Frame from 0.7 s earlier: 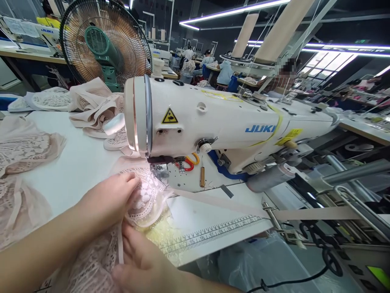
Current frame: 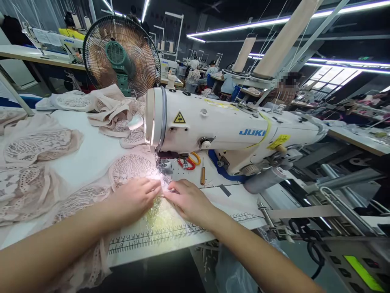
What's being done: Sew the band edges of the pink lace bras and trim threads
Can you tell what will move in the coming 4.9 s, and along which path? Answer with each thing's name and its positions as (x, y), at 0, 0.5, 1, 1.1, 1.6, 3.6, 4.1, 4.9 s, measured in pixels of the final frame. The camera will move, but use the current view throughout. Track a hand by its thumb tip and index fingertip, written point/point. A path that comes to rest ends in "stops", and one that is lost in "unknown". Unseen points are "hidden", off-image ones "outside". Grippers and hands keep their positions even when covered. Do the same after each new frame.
pink lace bra: (110, 194) (108, 187) (110, 171) (109, 167) (107, 161) (114, 162) (113, 159) (110, 155)
pink lace bra: (115, 112) (115, 112) (115, 112) (115, 112) (115, 112) (115, 112) (115, 112) (99, 112)
left hand: (152, 197)/(160, 190) (152, 205)/(162, 198) (151, 190)/(159, 187) (150, 186)/(159, 183) (148, 174)/(157, 171) (148, 138)/(148, 137) unknown
right hand: (174, 199)/(165, 197) (175, 202)/(167, 203) (171, 189)/(167, 192) (169, 185)/(168, 190) (171, 180)/(167, 185) (168, 185)/(157, 180) (167, 185)/(157, 178) (168, 184)/(158, 184)

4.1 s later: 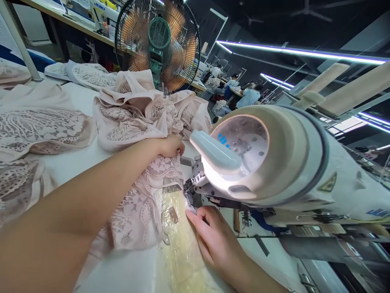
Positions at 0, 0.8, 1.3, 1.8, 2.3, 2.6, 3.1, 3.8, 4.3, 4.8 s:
pink lace bra: (146, 186) (147, 182) (147, 182) (93, 265) outside outside (166, 268) (170, 274) (169, 265) (164, 272)
pink lace bra: (134, 112) (128, 102) (128, 91) (129, 101) stops
right hand: (200, 226)/(186, 211) (202, 226)/(187, 221) (202, 231)/(190, 228) unknown

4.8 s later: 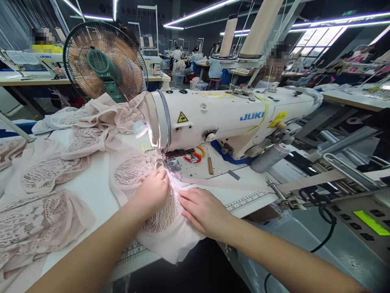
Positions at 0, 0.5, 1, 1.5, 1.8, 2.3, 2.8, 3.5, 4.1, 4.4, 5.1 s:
pink lace bra: (152, 208) (153, 206) (155, 203) (155, 198) (154, 198) (152, 192) (155, 179) (157, 169) (161, 164) (152, 168) (146, 160)
left hand: (168, 183)/(167, 186) (171, 183)/(168, 184) (170, 181)/(167, 182) (168, 178)/(166, 176) (164, 175)/(162, 172) (163, 201)/(162, 191) (150, 196)/(153, 176) (145, 174)/(147, 161) (161, 182)/(162, 176) (184, 226)/(188, 215) (170, 213)/(180, 206)
right hand: (181, 212)/(176, 201) (180, 209)/(175, 197) (180, 205)/(174, 194) (177, 202)/(172, 191) (175, 198)/(172, 189) (181, 205)/(176, 197) (175, 196)/(173, 191) (168, 191)/(172, 188) (181, 198)/(180, 196) (207, 217)/(192, 214) (195, 202)/(188, 204)

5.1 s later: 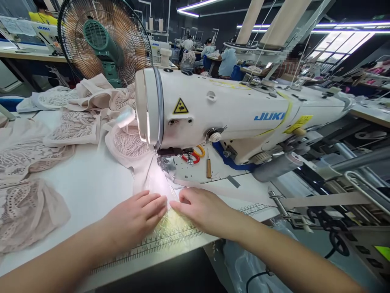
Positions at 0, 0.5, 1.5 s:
pink lace bra: (134, 155) (131, 148) (129, 144)
left hand: (156, 219)/(168, 211) (150, 197)/(164, 195) (143, 172)/(156, 169)
right hand: (186, 208)/(177, 208) (181, 195)/(173, 193) (195, 205)/(171, 187)

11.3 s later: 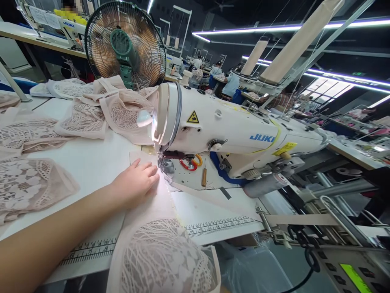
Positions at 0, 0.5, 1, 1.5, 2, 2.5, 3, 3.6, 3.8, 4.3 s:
pink lace bra: (160, 248) (152, 240) (140, 232) (135, 220) (137, 210) (131, 205) (121, 217) (125, 211) (126, 205) (124, 195)
left hand: (153, 189)/(156, 181) (163, 201)/(155, 200) (166, 199)/(158, 199) (162, 194)/(161, 178) (162, 188)/(157, 173) (148, 180)/(152, 171) (147, 202)/(148, 213) (150, 193)/(159, 196) (148, 185)/(157, 188) (143, 173)/(153, 174)

